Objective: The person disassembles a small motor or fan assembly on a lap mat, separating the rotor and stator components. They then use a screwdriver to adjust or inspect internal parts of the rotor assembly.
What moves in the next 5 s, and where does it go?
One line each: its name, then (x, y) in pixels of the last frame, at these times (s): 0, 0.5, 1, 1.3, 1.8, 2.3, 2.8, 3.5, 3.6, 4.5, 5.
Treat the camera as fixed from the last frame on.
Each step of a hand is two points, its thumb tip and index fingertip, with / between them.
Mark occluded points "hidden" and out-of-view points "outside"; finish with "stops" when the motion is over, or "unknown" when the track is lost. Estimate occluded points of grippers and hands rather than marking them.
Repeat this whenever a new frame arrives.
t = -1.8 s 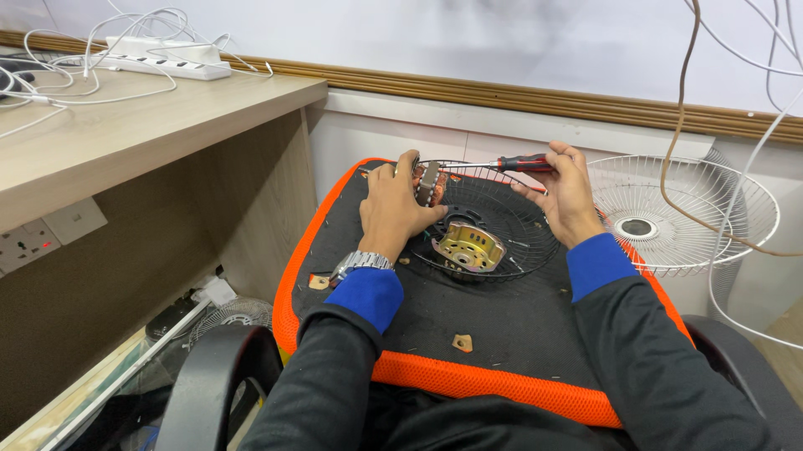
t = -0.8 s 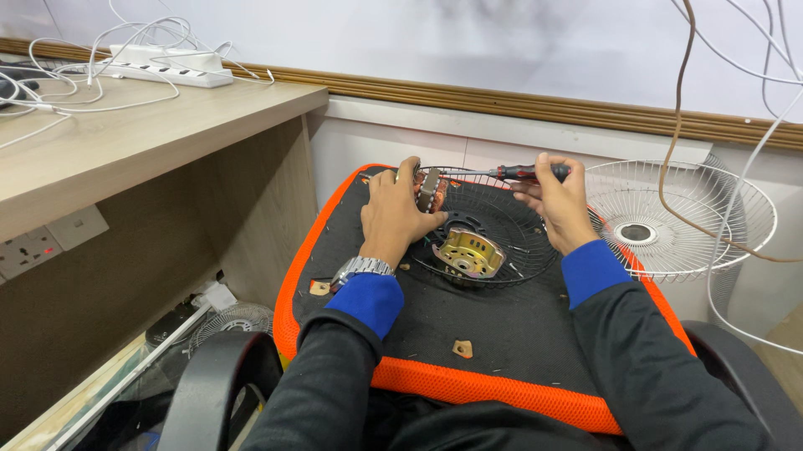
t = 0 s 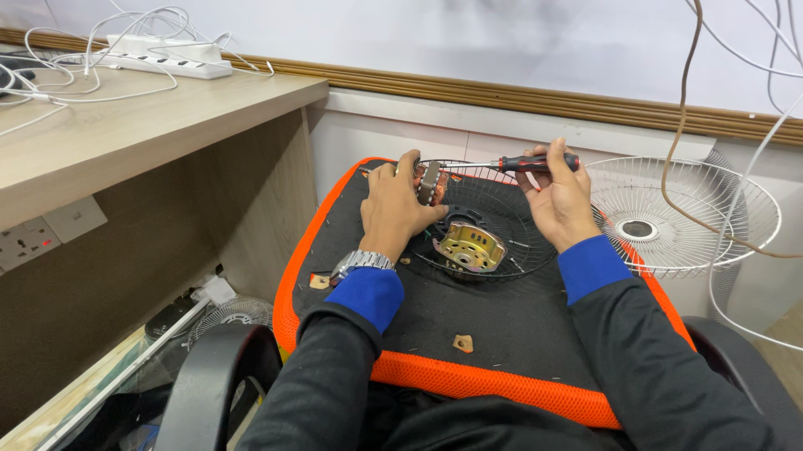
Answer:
right hand: (560, 140)/(550, 147) (549, 147)/(546, 152) (555, 150)/(543, 152) (551, 146)/(542, 148) (549, 145)/(544, 148) (555, 145)/(545, 150) (558, 146)/(545, 153) (549, 156)/(563, 139) (543, 150)/(559, 137) (544, 156)/(553, 151) (549, 158)/(558, 144)

